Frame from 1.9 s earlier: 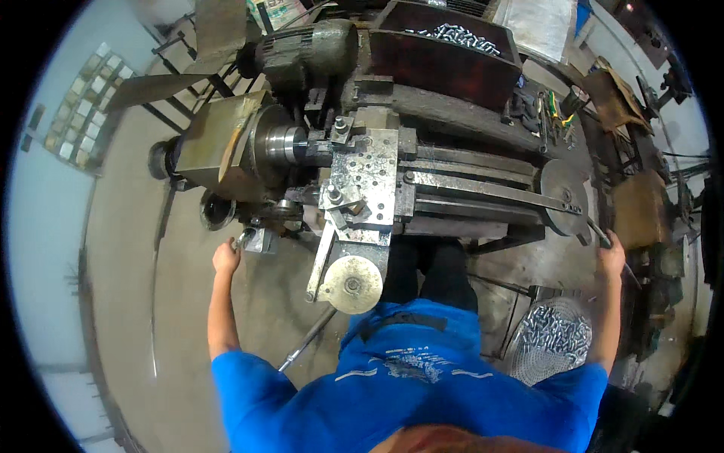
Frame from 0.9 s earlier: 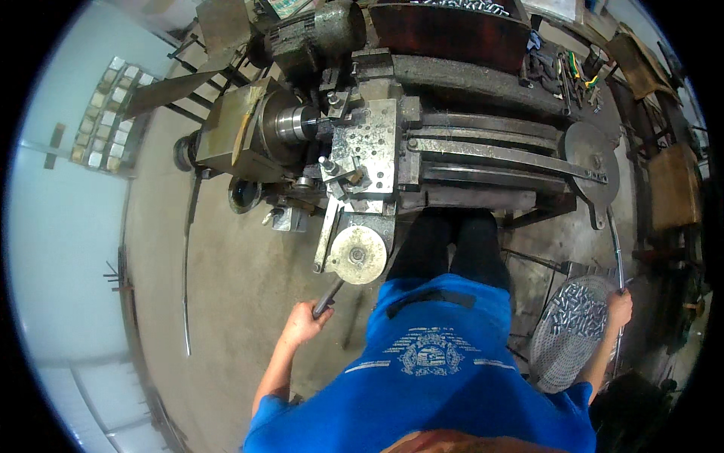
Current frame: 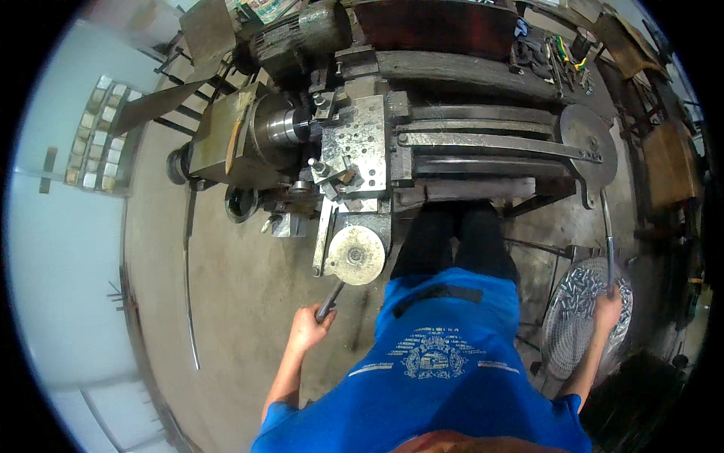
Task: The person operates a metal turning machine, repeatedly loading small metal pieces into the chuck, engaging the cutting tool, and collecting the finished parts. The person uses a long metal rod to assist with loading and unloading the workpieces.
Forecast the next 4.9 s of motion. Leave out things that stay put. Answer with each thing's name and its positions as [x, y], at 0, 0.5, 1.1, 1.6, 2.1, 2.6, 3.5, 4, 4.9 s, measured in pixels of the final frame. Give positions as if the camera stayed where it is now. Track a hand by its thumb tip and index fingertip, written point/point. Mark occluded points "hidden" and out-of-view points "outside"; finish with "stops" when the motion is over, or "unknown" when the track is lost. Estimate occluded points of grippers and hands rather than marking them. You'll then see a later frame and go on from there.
long steel feed lever on dark disc: [611, 263] [610, 271] [609, 272] [607, 274] [606, 274] [604, 276] [602, 279] [599, 278] [610, 243]
left hand: [334, 315]/[328, 313] [345, 306]/[349, 299] stops
right hand: [603, 295]/[615, 283] [595, 357]/[597, 363] [589, 361]/[593, 368] [585, 364]/[590, 370] [582, 367]/[588, 373] [578, 369]/[584, 374] [574, 371]/[578, 378] [569, 372]/[576, 378] [598, 271]/[615, 258]

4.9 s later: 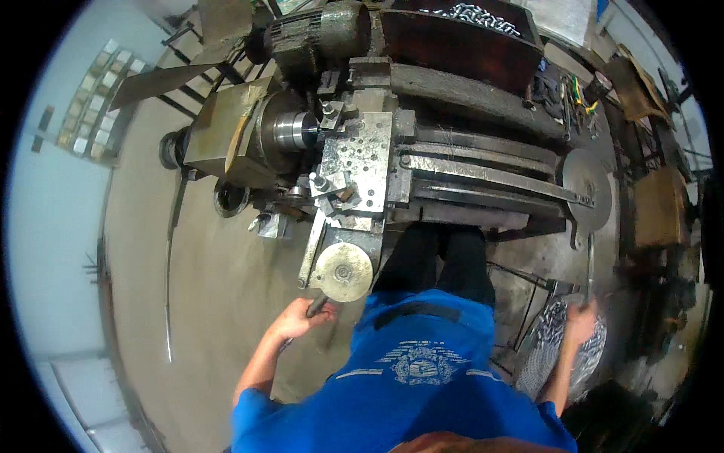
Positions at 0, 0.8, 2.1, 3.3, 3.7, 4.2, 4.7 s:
long steel feed lever on dark disc: [590, 285] [634, 245] stops
steel cross-slide lever on pale disc: [308, 316] [293, 333] stops
long steel collet lever rod: [169, 266] [169, 266] [169, 262] [185, 280] stops
small metal cylinder: hidden [313, 132] [315, 120] [356, 191] [426, 9] hidden hidden
left hand: [328, 318]/[333, 311] [281, 271]/[282, 263] [163, 282]/[168, 284] [301, 192]/[294, 158] [241, 224]/[238, 208] [171, 262]/[165, 261] [191, 258]/[180, 255]
right hand: [575, 308]/[592, 298] [603, 268]/[621, 254] [305, 136]/[304, 129] [356, 257]/[337, 227] [436, 64]/[414, 19] [587, 268]/[593, 247] [563, 325]/[566, 316]

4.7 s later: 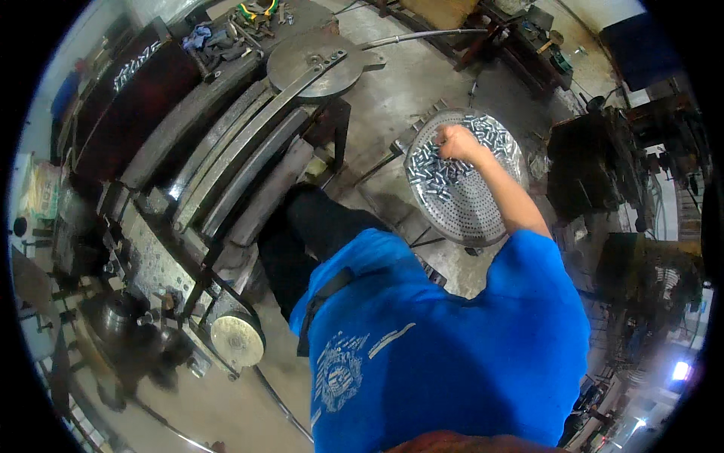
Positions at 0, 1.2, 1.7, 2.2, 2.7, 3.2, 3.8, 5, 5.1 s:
long steel feed lever on dark disc: [421, 35] [421, 35] [421, 35] [421, 35] [421, 35] [421, 35] [421, 35] [428, 39] [431, 49]
long steel collet lever rod: [170, 428] [170, 428] [170, 428] [170, 428] [212, 435] [209, 431] outside outside outside
lathe carriage with tool posts: [158, 260] [158, 260] [158, 260] [158, 260] [158, 260] [158, 260] [158, 260] [197, 245] [181, 257]
small metal cylinder: hidden [249, 266] [199, 295] [129, 297] [132, 274] [135, 278] [131, 287] stops
left hand: [204, 437]/[199, 443] [200, 313]/[209, 295] [176, 319]/[206, 317] [155, 390]/[160, 385] [246, 449]/[245, 451] outside outside [278, 399]/[271, 391] [292, 396]/[280, 390]
right hand: [445, 150]/[439, 141] [309, 301]/[258, 277] [233, 332]/[202, 323] [143, 308]/[133, 315] [133, 282]/[131, 278] [134, 286]/[130, 284] [119, 272]/[106, 276] [439, 42]/[435, 31] [443, 53]/[441, 43]

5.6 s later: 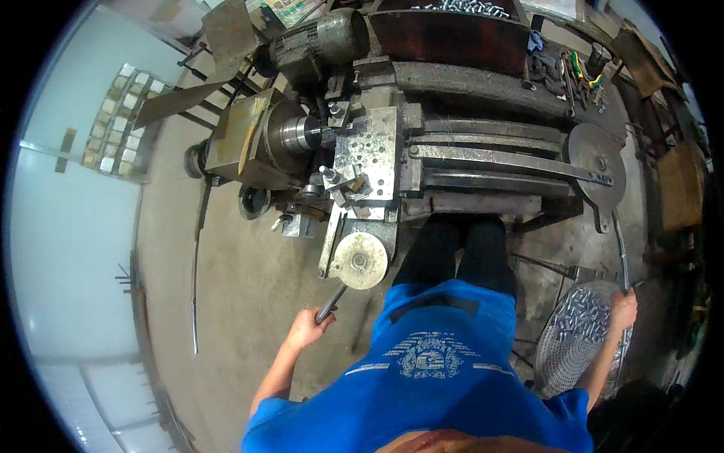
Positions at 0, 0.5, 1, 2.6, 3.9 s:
long steel feed lever on dark disc: [624, 270] [618, 274] [617, 291] [618, 295] [613, 300]
left hand: [330, 318]/[332, 316] [332, 318]/[332, 316] [340, 312]/[342, 305] stops
right hand: [621, 293]/[631, 288] [610, 301]/[622, 294] [601, 372]/[606, 375] [590, 385]/[595, 390] [578, 391]/[583, 397]

